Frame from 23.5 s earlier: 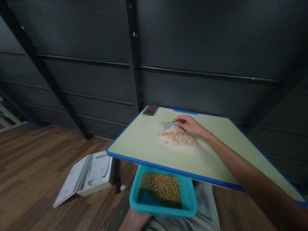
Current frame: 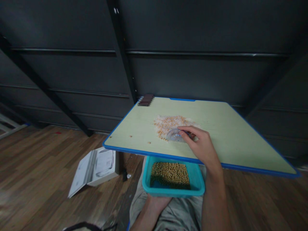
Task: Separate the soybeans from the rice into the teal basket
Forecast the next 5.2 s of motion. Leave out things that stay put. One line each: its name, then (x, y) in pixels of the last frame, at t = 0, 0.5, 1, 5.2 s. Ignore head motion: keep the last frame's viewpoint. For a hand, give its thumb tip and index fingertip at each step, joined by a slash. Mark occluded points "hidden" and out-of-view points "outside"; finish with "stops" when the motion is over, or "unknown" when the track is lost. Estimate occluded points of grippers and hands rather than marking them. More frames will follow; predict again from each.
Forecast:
clear plastic protractor: (176, 135) (174, 138) (169, 142) (161, 138)
left hand: (145, 171)/(162, 162) (155, 168)/(164, 163) (161, 166)/(166, 162) (158, 170)/(166, 162)
right hand: (182, 133)/(177, 130) (180, 135)/(175, 132) (177, 141)/(174, 138) (168, 137)/(163, 134)

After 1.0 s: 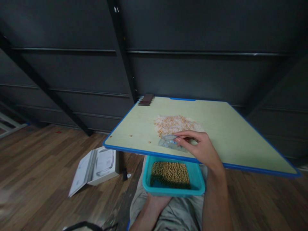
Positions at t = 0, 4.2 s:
clear plastic protractor: (169, 142) (161, 137)
right hand: (178, 140)/(174, 137) (168, 136)/(163, 134)

